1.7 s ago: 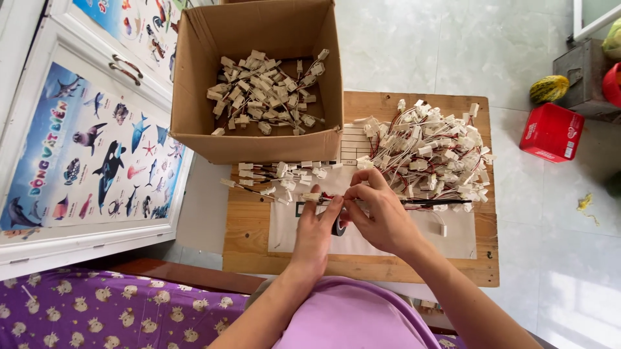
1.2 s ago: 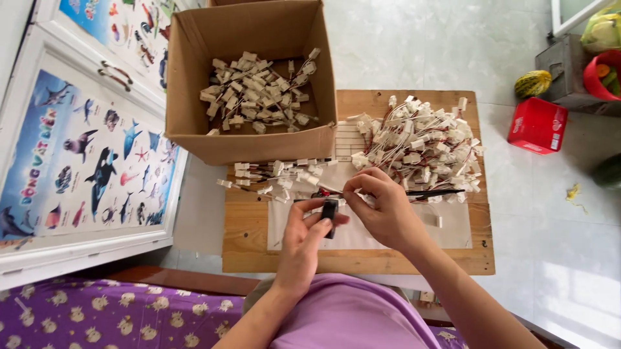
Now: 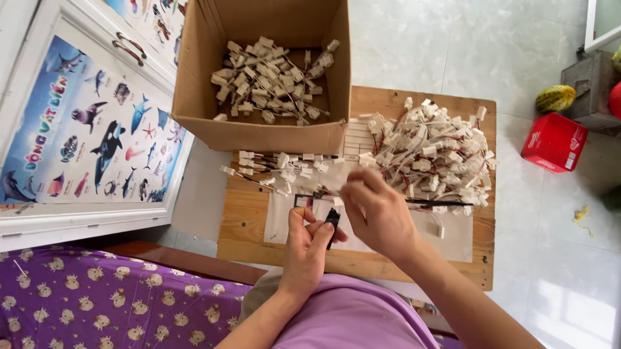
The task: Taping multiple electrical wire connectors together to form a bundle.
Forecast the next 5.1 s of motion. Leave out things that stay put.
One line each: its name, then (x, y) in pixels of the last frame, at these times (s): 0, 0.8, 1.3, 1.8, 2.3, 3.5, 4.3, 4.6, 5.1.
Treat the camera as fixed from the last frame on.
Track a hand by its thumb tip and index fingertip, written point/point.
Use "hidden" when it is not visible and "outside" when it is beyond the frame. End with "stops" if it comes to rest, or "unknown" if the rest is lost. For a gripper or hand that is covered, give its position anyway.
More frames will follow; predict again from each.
black electrical tape roll: (331, 228) (331, 228) (342, 219) (342, 216) (342, 213) (336, 219) (337, 218) (338, 199) (355, 190)
short wire with white connectors: (349, 201) (343, 199) (345, 202) (348, 200) (348, 201) (349, 200) (341, 198) (332, 225) (348, 212)
left hand: (327, 224)/(317, 222) (327, 225)/(319, 223) (339, 209)/(329, 209) (340, 196)/(335, 204) (338, 196)/(336, 198) (341, 254)/(337, 236) (340, 241)/(326, 232) (325, 225)/(327, 197) (305, 171)/(336, 168)
right hand: (344, 197)/(341, 193) (336, 193)/(335, 187) (357, 202)/(352, 196) (355, 204)/(349, 196) (348, 204)/(349, 199) (362, 208)/(362, 208) (352, 203)/(356, 203) (345, 229)/(345, 225) (356, 219)/(356, 215)

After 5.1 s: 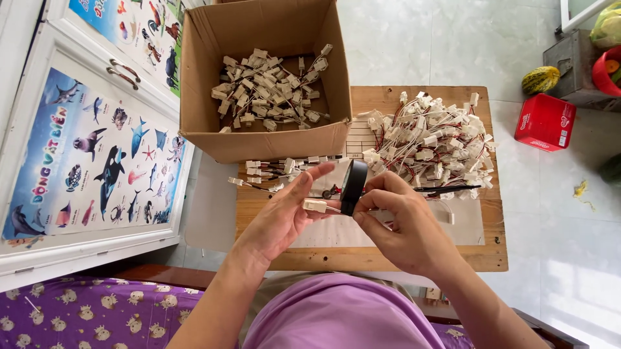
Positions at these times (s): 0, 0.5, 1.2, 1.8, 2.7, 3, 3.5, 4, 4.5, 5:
black electrical tape roll: (353, 188) (350, 178) (344, 196) (324, 221) (308, 193) (302, 195) (224, 168) (247, 184) (339, 223) (348, 208)
short wire with white connectors: (349, 210) (354, 205) (350, 193) (346, 209) (337, 214) (331, 214) (261, 185) hidden hidden hidden
short wire with white connectors: hidden hidden hidden hidden (366, 194) (366, 194) (364, 194) (344, 188) (341, 192) (350, 193)
left hand: (302, 175)/(332, 168) (320, 174)/(346, 178) (339, 208)/(338, 167) (340, 217)/(342, 219) (334, 204)/(320, 181) (329, 204)/(312, 181) (241, 163)/(224, 158) (259, 182)/(252, 176) (342, 222)/(298, 173) (352, 197)/(303, 162)
right hand: (357, 216)/(357, 212) (361, 211)/(360, 204) (364, 205)/(363, 196) (351, 212)/(348, 202) (342, 228)/(340, 222) (333, 226)/(330, 215) (362, 207)/(362, 191) (343, 187)/(340, 181) (358, 192)/(354, 186) (359, 194)/(356, 185)

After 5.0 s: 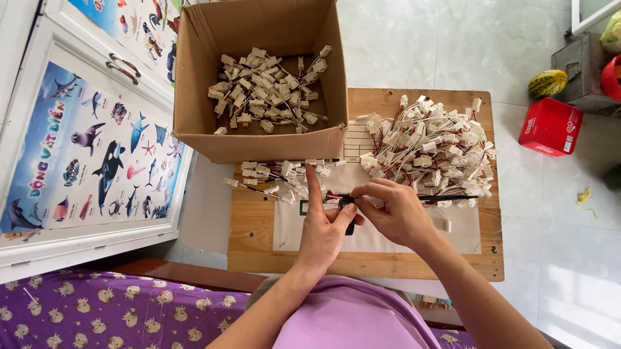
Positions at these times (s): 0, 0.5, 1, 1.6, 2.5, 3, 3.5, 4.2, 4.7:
black electrical tape roll: (347, 216) (346, 214) (347, 216) (333, 225) (345, 212) (328, 240) (330, 238) (327, 230) (335, 219)
short wire with white connectors: (349, 202) (349, 200) (352, 200) (346, 234) (339, 227) (326, 248) (324, 254) (322, 235) (342, 232)
left hand: (352, 205)/(303, 167) (345, 202)/(303, 166) (340, 200)/(301, 164) (334, 214)/(339, 220) (299, 196)/(310, 210) (317, 207)/(322, 238) (332, 213)/(334, 226) (322, 259)/(323, 240) (307, 219)/(337, 226)
right hand: (358, 202)/(356, 193) (356, 202)/(353, 192) (356, 203)/(355, 197) (352, 236)/(352, 229) (355, 230)/(353, 228) (340, 247)/(341, 248) (339, 250)/(339, 245) (349, 227)/(345, 230) (344, 246)/(343, 242)

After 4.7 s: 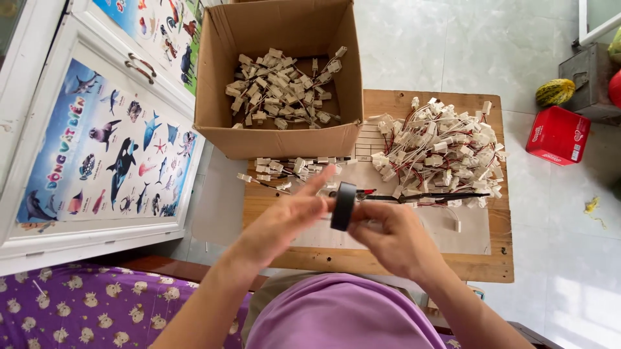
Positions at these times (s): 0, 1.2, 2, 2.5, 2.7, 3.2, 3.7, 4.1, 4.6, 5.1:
black electrical tape roll: (343, 206) (316, 221) (317, 188) (305, 189) (285, 181) (240, 162) (252, 189) (310, 215) (342, 216) (350, 212)
short wire with white connectors: (349, 219) (343, 215) (347, 220) (338, 210) (325, 204) (273, 182) hidden hidden hidden hidden
short wire with white connectors: (434, 205) (434, 205) (434, 205) (434, 205) (434, 205) (431, 201) (356, 190) (348, 193) (348, 196) (351, 198)
left hand: (316, 204)/(344, 213) (338, 215)/(335, 219) (332, 199)/(325, 176) (331, 196)/(317, 176) (309, 186)/(299, 173) (254, 160)/(246, 154) (263, 186)/(259, 180) (318, 219)/(301, 180) (344, 218)/(298, 176) (352, 207)/(303, 173)
right hand: (350, 234)/(349, 231) (347, 216)/(346, 206) (347, 225)/(347, 215) (346, 221)/(342, 217) (349, 219)/(336, 204) (416, 213)/(417, 205) (348, 189)/(345, 183) (359, 197)/(341, 188) (365, 195)/(363, 189) (365, 203)/(359, 196)

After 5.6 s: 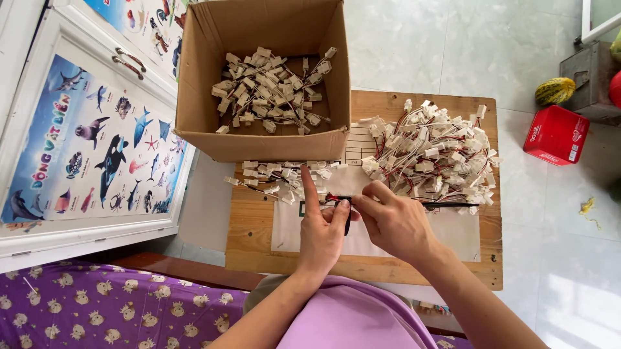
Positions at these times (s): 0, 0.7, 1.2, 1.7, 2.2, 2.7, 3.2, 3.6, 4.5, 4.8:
black electrical tape roll: (344, 217) (345, 211) (342, 209) (352, 223) (338, 214) (336, 233) (321, 211) (314, 239) (303, 187) (285, 184)
short wire with white connectors: (347, 204) (352, 202) (336, 236) (349, 243) (345, 240) (334, 224) (334, 228) (329, 226) (334, 213) (319, 200)
left hand: (344, 206)/(299, 170) (351, 214)/(307, 170) (346, 237)/(346, 212) (342, 222)/(362, 218) (330, 225)/(342, 210) (325, 240)/(339, 236) (330, 234)/(325, 220) (323, 228)/(321, 213) (336, 200)/(319, 174) (314, 189)/(296, 167)
right hand: (362, 211)/(355, 205) (364, 201)/(363, 197) (360, 234)/(358, 234) (357, 250)/(349, 240) (361, 244)/(360, 246) (365, 225)/(356, 225) (339, 230)/(329, 212) (331, 222)/(332, 212) (342, 228)/(336, 220) (331, 216)/(323, 202)

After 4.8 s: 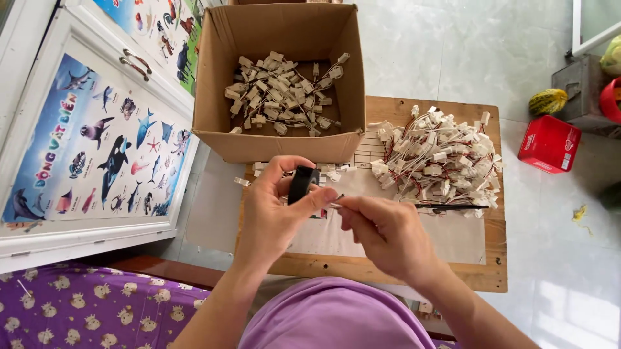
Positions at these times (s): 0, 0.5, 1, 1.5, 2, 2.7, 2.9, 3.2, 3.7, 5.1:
black electrical tape roll: (301, 185) (228, 170) (234, 185) (253, 194) (317, 240) (345, 222) (347, 222) (350, 220) (346, 203) (332, 234)
short wire with white connectors: (337, 201) (263, 193) hidden hidden hidden hidden hidden hidden hidden hidden
short wire with white connectors: hidden hidden (392, 181) (348, 193) (336, 203) (350, 208) (352, 208) (352, 210) (348, 217) (331, 218)
left hand: (330, 191)/(311, 169) (253, 164)/(233, 155) (250, 178)/(238, 168) (269, 184)/(263, 178) (316, 242)/(299, 197) (345, 213)/(301, 176) (348, 205)/(306, 170) (349, 206)/(315, 175) (342, 231)/(300, 187) (332, 260)/(320, 232)
right hand: (344, 218)/(336, 203) (394, 189)/(377, 196) (391, 188)/(379, 181) (349, 197)/(346, 191) (335, 207)/(331, 203) (356, 216)/(354, 204) (357, 214)/(357, 203) (359, 218)/(356, 211) (369, 226)/(365, 220) (355, 221)/(351, 222)

